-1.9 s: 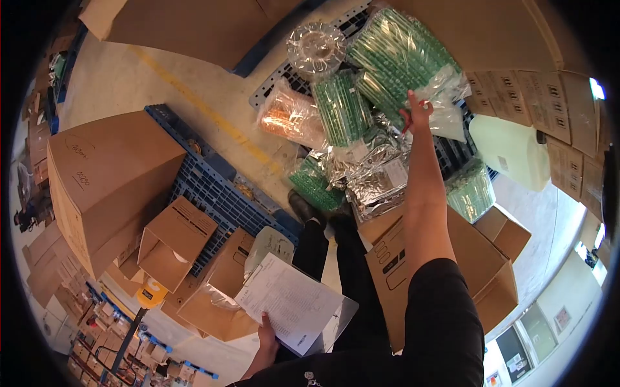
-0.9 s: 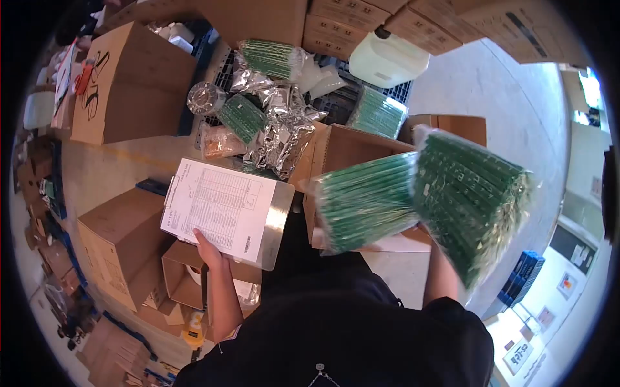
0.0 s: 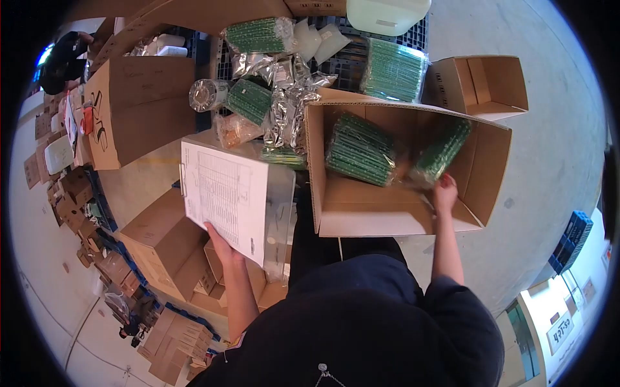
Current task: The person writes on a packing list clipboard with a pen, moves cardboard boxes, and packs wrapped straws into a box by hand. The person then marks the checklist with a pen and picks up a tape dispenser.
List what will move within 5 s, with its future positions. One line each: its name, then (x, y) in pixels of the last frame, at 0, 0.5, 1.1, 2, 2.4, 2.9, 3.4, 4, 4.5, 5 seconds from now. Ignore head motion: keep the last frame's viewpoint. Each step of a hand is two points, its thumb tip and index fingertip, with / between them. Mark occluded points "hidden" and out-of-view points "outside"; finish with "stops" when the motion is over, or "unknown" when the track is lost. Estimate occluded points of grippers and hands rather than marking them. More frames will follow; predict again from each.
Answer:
clipboard with packing list: (235, 208) (295, 190) (298, 174) (301, 170) (319, 160) (243, 217) (257, 230) (270, 227) (252, 224) (236, 203)
red pen: (408, 174) (434, 153) (376, 174) hidden hidden (237, 153) (278, 134) (271, 136) (250, 117) (478, 262)
pack of green wrapped straws: (439, 152) (399, 170) (372, 132) (359, 132) (370, 122) (369, 138) stops
pack of green wrapped straws: (361, 150) (361, 150) (359, 167) (367, 172) stops
pack of green wrapped straws: (249, 101) (249, 101) (249, 101) (249, 101) (249, 101) (249, 101) (248, 103) (242, 105) (237, 109) (342, 181)
left hand: (209, 221)/(222, 208) (282, 179)/(292, 186) (272, 169)/(299, 157) (296, 162)/(297, 173) (272, 159)/(302, 151) (228, 234)/(242, 223) (237, 241)/(252, 237) (242, 234)/(255, 236) (226, 230)/(239, 229) (211, 211)/(228, 203)
right hand: (439, 180)/(443, 175) (427, 156)/(424, 149) (353, 169)/(353, 162) (357, 145)/(362, 135) (346, 139)/(348, 135) (219, 141)/(226, 142) (266, 119)/(269, 121) (252, 124)/(263, 126) (243, 119)/(246, 119) (469, 248)/(464, 236)

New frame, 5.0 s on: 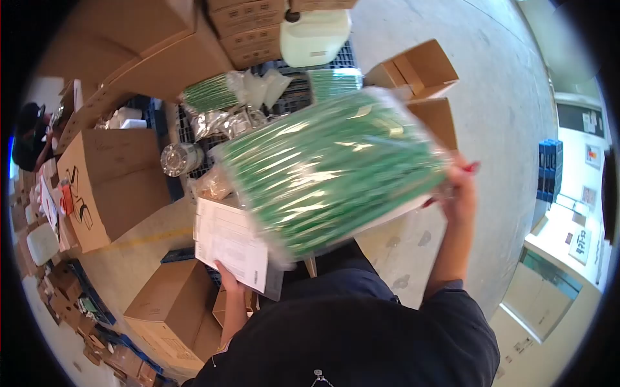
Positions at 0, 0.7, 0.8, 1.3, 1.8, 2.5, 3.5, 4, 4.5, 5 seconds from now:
clipboard with packing list: (237, 247) (317, 196) (321, 196) (309, 201) (267, 263) (266, 267) (260, 257) (264, 262) (267, 264) (268, 266)
red pen: (460, 176) (418, 174) (416, 174) (394, 154) (223, 174) hidden (433, 136) hidden hidden hidden
pack of green wrapped straws: (334, 174) (384, 168) (382, 171) (389, 170) (393, 172) (393, 172) (393, 172) (393, 172) (392, 175) (391, 170)
pack of green wrapped straws: (213, 93) (213, 93) (213, 93) (213, 93) (213, 93) (202, 97) (399, 135) (379, 133) (380, 139) (380, 139)
left hand: (217, 259)/(229, 250) (293, 200)/(303, 189) (293, 202)/(303, 189) (272, 218)/(287, 205) (257, 283)/(265, 275) (249, 284)/(258, 285) (244, 273)/(252, 267) (250, 279)/(256, 272) (253, 280)/(259, 274) (256, 280)/(262, 275)
right hand: (448, 169)/(440, 166) (406, 165)/(407, 166) (399, 168)/(401, 168) (389, 159)/(392, 156) (209, 161)/(211, 160) (215, 101)/(218, 96) (428, 134)/(434, 133) (387, 160)/(390, 138) (388, 179)/(379, 167) (376, 178)/(374, 175)

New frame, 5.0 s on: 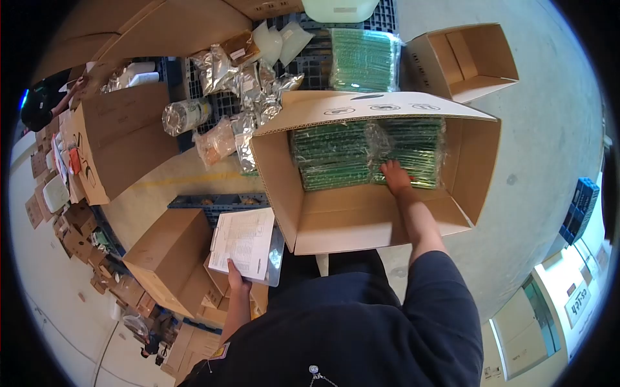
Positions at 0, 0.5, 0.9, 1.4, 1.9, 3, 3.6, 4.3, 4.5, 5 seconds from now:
clipboard with packing list: (246, 246) (260, 246) (285, 265) (174, 309) outside hidden (165, 372) hidden hidden hidden
red pen: hidden hidden (341, 197) (205, 358) outside outside outside outside outside outside
left hand: (229, 259)/(239, 252) (245, 261)/(254, 254) (266, 281)/(275, 274) (171, 328)/(172, 309) (165, 386)/(160, 371) unknown
right hand: (388, 174)/(387, 170) (424, 159)/(424, 148) (330, 191)/(343, 198) (165, 351)/(166, 345) outside outside outside outside (200, 385)/outside outside

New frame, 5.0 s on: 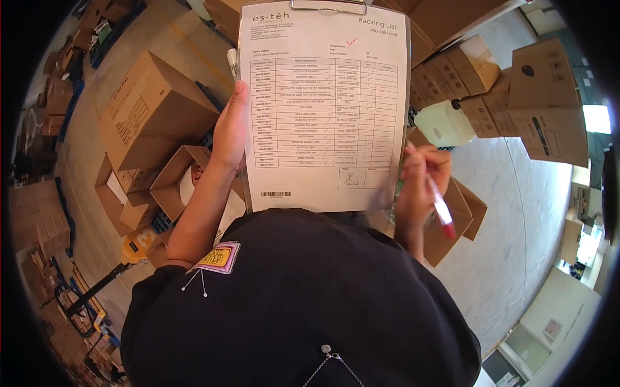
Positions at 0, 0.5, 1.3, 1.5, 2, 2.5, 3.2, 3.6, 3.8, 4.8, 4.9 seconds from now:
clipboard with packing list: hidden (266, 135) (241, 193) (265, 217) (269, 222) (223, 152) (319, 132) (373, 146) (376, 150) (346, 152) (350, 150)
red pen: (434, 193) (334, 86) (220, 226) (250, 242) (255, 245) (203, 183) (290, 142) (363, 147) (368, 150) (338, 162) (340, 162)
pack of green wrapped straws: hidden hidden hidden (302, 146) (284, 150) (401, 138) (393, 181) (392, 180) (404, 176) stops
pack of green wrapped straws: hidden hidden hidden hidden hidden hidden (426, 158) (426, 158) (426, 158) (476, 144) (490, 160)
right hand: (410, 152)/(417, 157) (324, 107)/(335, 65) (266, 125)/(263, 127) (308, 155)/(316, 152) (292, 158)/(292, 155) (449, 179)/(446, 164) (422, 182)/(433, 192) (386, 175)/(398, 164) (413, 177)/(413, 169) (473, 164)/(477, 158) (494, 187)/(500, 179)

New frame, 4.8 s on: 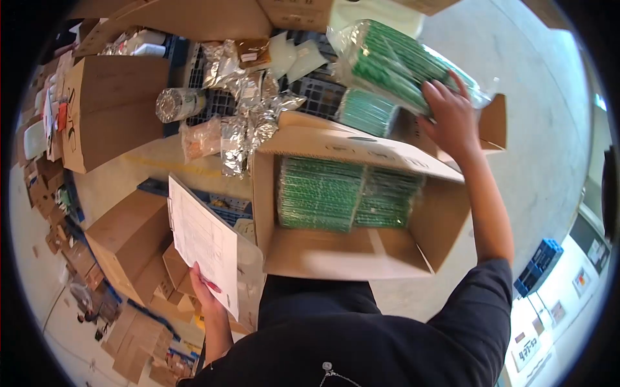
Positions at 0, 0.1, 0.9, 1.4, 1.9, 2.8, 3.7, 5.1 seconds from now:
clipboard with packing list: (213, 252) (209, 256) (182, 298) (209, 256) (134, 172) hidden hidden hidden
red pen: (206, 282) (204, 286) (184, 320) (196, 294) (123, 253) hidden hidden hidden
pack of green wrapped straws: (407, 68) (449, 126) (392, 214) (398, 198) (390, 203) stops
left hand: (196, 264)/(204, 258) (191, 267)/(200, 259) (172, 313)/(176, 300) (178, 284)/(182, 262) (84, 240)/(98, 191) unknown
right hand: (426, 115)/(430, 96) (488, 197)/(501, 172) (384, 238)/(400, 195) (379, 229)/(399, 186) outside/(309, 363) unknown

